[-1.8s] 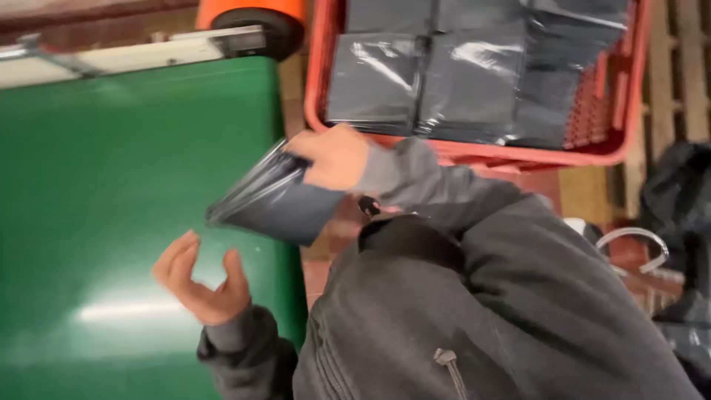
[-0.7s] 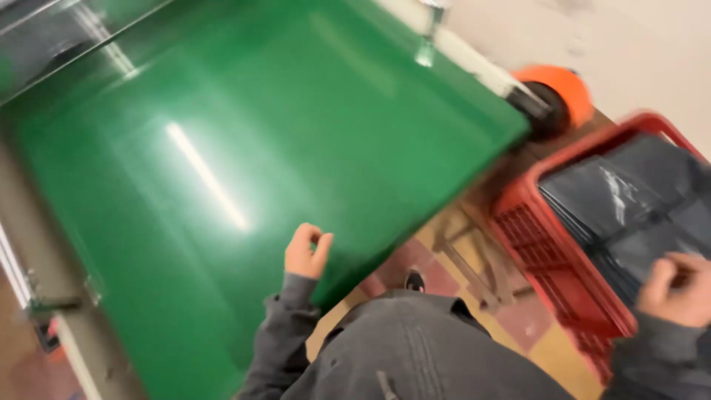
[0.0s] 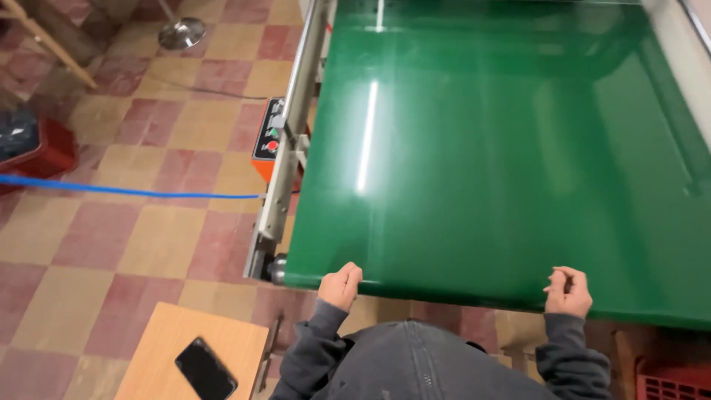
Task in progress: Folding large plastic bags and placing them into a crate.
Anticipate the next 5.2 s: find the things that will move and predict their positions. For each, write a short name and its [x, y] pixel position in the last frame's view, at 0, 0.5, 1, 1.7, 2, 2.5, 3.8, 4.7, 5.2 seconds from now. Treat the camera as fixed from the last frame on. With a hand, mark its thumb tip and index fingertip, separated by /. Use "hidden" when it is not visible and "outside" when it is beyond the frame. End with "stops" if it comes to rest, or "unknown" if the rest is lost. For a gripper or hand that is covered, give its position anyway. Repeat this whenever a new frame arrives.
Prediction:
dark gray plastic bag: hidden hidden hidden hidden hidden [501, 68] [522, 149] [491, 176] [477, 166]
left hand: [354, 271]/[358, 283] [363, 273]/[354, 294] [391, 273]/[379, 285] [421, 280]/[419, 267] [437, 289]/[435, 276] [466, 294]/[472, 270] [519, 259]/[517, 234] [432, 140]/[425, 140] [425, 128]/[410, 108]
right hand: [560, 275]/[558, 271] [588, 286]/[590, 284] [596, 297]/[603, 298] [572, 268]/[581, 267] [571, 276]/[580, 275] [565, 264]/[569, 260] [572, 210]/[592, 209] [602, 117]/[545, 138] [505, 135]/[517, 106]

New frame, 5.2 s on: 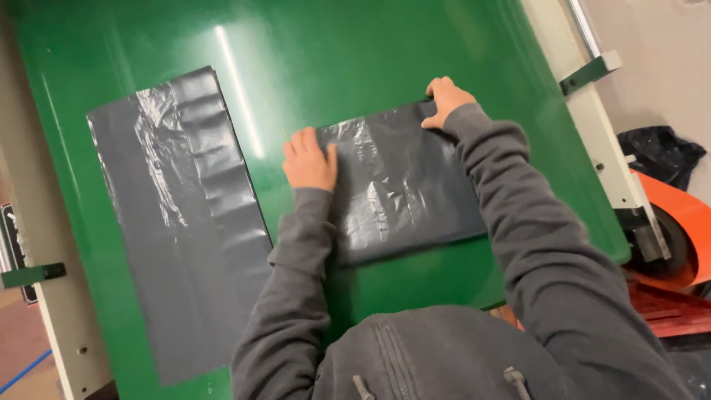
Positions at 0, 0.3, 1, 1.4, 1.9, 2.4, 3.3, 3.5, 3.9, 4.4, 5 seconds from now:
dark gray plastic bag: [400, 183] [397, 164] [400, 160] [390, 177] [399, 198] [403, 204] [416, 211] [427, 222] [402, 221] stops
dark gray plastic bag: [178, 222] [178, 222] [178, 222] [178, 222] [178, 222] [178, 222] [178, 222] [178, 222] [136, 270] [154, 242] [149, 229]
left hand: [335, 148]/[311, 131] [363, 158]/[379, 153] [340, 194]/[337, 176] [332, 204]/[333, 190] [329, 197]/[317, 184] [390, 235]/[368, 192] [385, 207]/[369, 211] [395, 212]/[381, 204] [241, 316]/[196, 281] [227, 317]/[192, 288] [233, 317]/[204, 304]
right hand: [423, 127]/[430, 93] [420, 104]/[420, 88] [460, 201]/[461, 184] [408, 121]/[409, 96] [445, 208]/[451, 207] [423, 190]/[438, 152] [439, 217]/[435, 208] [449, 240]/[457, 233] [283, 336]/[274, 285] [217, 300]/[217, 278] [245, 294]/[224, 284]

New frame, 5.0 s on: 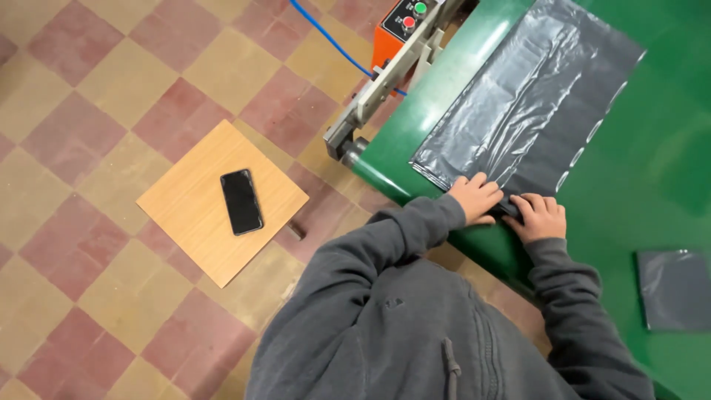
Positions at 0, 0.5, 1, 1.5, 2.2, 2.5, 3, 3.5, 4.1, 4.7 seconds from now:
dark gray plastic bag: [674, 290] [674, 290] [674, 290] [674, 290] [674, 290] [674, 290] [674, 290] [674, 290] [654, 255] outside
dark gray plastic bag: [531, 109] [556, 128] [563, 163] [585, 154] [605, 165] [599, 173] [555, 180] [669, 252] [670, 256] outside
left hand: [492, 221]/[499, 192] [430, 182]/[442, 177] [552, 95]/[545, 94] [572, 82]/[569, 50] [524, 153]/[525, 106] [506, 181]/[507, 173] [543, 160]/[518, 151] [648, 224]/[654, 217] [644, 227]/[651, 203] outside
right hand: [505, 215]/[512, 195] [523, 251]/[521, 237] [637, 172]/[634, 168] [628, 137]/[649, 125] [610, 222]/[611, 210] [532, 208]/[555, 176] [546, 197]/[540, 195] [633, 258]/[644, 259] [660, 275]/outside outside

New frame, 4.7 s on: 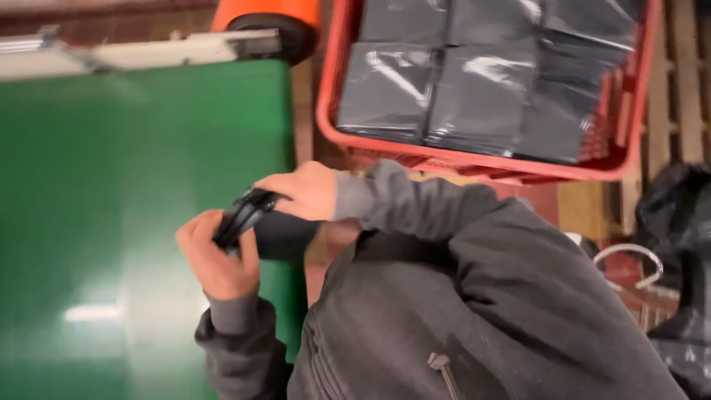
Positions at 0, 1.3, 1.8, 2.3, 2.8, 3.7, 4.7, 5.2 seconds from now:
dark gray plastic bag: hidden hidden outside outside outside outside [50, 261] [51, 268]
left hand: [243, 233]/[219, 219] [266, 321]/[270, 319] [293, 378]/[297, 378] [280, 348]/[273, 347] [288, 291]/[251, 293] [281, 249]/[269, 226] [134, 267]/[111, 277] [125, 314]/[143, 273]
right hand: [279, 204]/[262, 185] [447, 59]/[457, 73] [326, 140]/[330, 124] [331, 119]/[341, 111] [329, 119]/[332, 119] [330, 121]/[311, 92] [140, 176]/[120, 165] [178, 162]/[163, 175]

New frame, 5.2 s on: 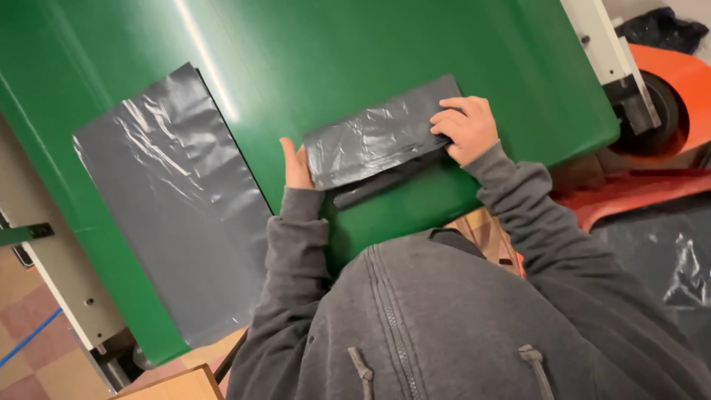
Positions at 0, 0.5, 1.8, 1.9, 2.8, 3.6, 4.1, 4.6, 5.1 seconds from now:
dark gray plastic bag: [383, 139] [407, 143] [345, 179] [331, 239] stops
dark gray plastic bag: [176, 202] [176, 202] [115, 249] [126, 237] [153, 222] [168, 209] [161, 221] [168, 237] [167, 269]
left hand: [281, 141]/[318, 134] [363, 176]/[357, 180] [237, 290]/[193, 252] [211, 319]/[166, 283] [14, 255]/[106, 230] [108, 236]/[103, 237] [60, 219]/[136, 195] [167, 281]/[124, 254] [192, 290]/[192, 293]
right hand: [450, 134]/[435, 129] [396, 184]/[373, 152] [338, 182]/[349, 131] [298, 243]/[272, 197] [237, 194]/[233, 186] [215, 149]/[218, 119] [194, 175]/[177, 165] [249, 232]/[238, 229] [196, 310]/[193, 306]

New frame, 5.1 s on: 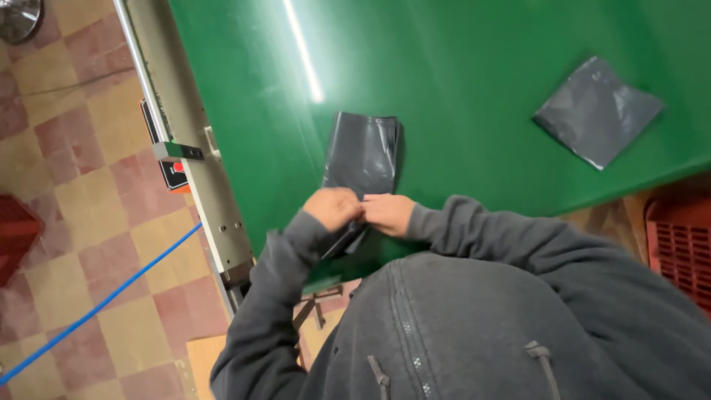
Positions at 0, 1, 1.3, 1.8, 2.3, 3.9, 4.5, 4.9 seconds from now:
dark gray plastic bag: [598, 112] [598, 112] [587, 115] [596, 121] outside hidden hidden hidden
dark gray plastic bag: [361, 172] [501, 134] [531, 124] [530, 130] [691, 222] hidden hidden hidden
left hand: [365, 204]/[359, 210] [473, 116]/[456, 115] [510, 99]/[494, 98] [518, 114]/[499, 98] [671, 209]/[689, 186] [498, 247]/[493, 234] [461, 237]/[458, 223] [388, 251]/[376, 232]
right hand: [367, 223]/[363, 220] [527, 135]/[541, 127] [559, 128]/[571, 121] [561, 133]/[581, 118] outside unknown

